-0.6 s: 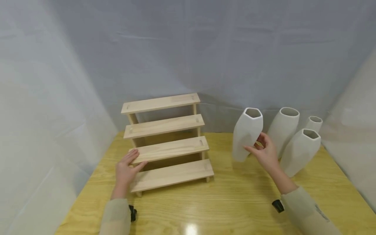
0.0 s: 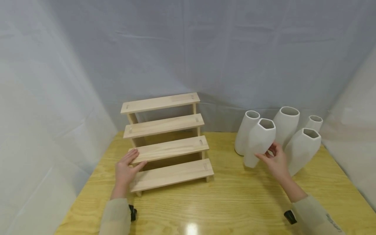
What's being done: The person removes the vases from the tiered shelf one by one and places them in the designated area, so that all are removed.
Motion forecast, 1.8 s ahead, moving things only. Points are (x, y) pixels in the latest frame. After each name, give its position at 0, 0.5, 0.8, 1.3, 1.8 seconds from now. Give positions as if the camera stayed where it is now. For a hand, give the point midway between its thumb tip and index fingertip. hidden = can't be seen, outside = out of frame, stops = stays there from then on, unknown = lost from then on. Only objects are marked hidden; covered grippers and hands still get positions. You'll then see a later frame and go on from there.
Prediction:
white faceted vase: (260, 142) (266, 145) (266, 146) (266, 147) hidden
right hand: (254, 146) (260, 148) stops

